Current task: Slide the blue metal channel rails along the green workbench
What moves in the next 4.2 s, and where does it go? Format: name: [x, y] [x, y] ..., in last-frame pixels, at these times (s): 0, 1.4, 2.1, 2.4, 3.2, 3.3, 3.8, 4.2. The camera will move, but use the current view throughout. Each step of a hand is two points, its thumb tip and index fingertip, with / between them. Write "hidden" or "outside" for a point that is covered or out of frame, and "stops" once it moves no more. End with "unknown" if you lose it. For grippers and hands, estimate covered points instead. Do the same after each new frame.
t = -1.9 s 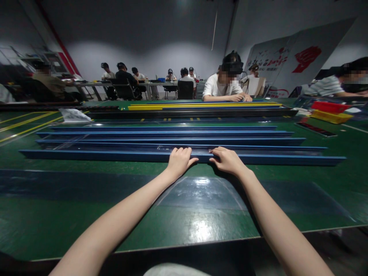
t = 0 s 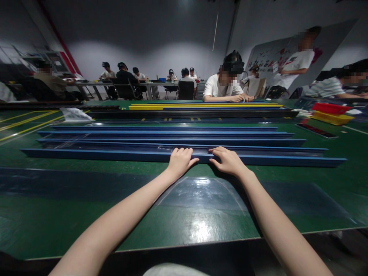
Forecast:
long blue metal channel rail: [184, 156] [185, 155] [195, 155] [194, 156] [203, 156] [203, 155] [207, 156] [208, 156]
right hand: [211, 160]/[208, 154] [209, 157]/[213, 158] [217, 157]/[220, 158] [207, 158]/[212, 159] [216, 157]/[222, 159] [217, 157]/[223, 159] [210, 158]/[216, 159] [211, 158]/[217, 159]

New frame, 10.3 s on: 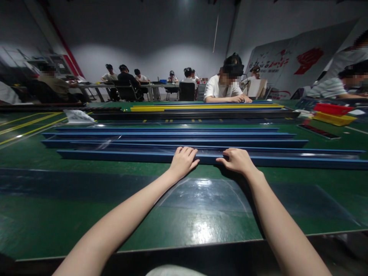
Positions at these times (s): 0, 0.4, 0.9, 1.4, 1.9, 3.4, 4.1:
left hand: [199, 160]/[198, 152] [199, 161]/[195, 155] [199, 161]/[194, 156] [200, 161]/[193, 157] stops
right hand: [217, 159]/[224, 160] [217, 159]/[222, 159] [214, 159]/[214, 157] [214, 159]/[214, 157] [213, 160]/[213, 157] [213, 159]/[212, 155] [215, 159]/[217, 160]

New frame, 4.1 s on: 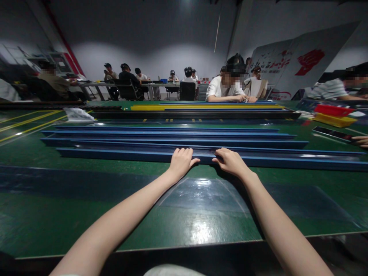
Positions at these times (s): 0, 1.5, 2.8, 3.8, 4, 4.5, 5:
long blue metal channel rail: [222, 159] [222, 159] [223, 158] [231, 159] [230, 158] [230, 158] [237, 159]

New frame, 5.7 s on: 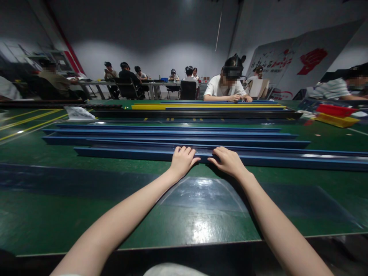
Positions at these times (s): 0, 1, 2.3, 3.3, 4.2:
long blue metal channel rail: [241, 159] [250, 159] stops
right hand: [210, 158]/[214, 158] [218, 157]/[224, 159] [219, 157]/[223, 158] [210, 160]/[209, 155] [210, 160]/[210, 155]

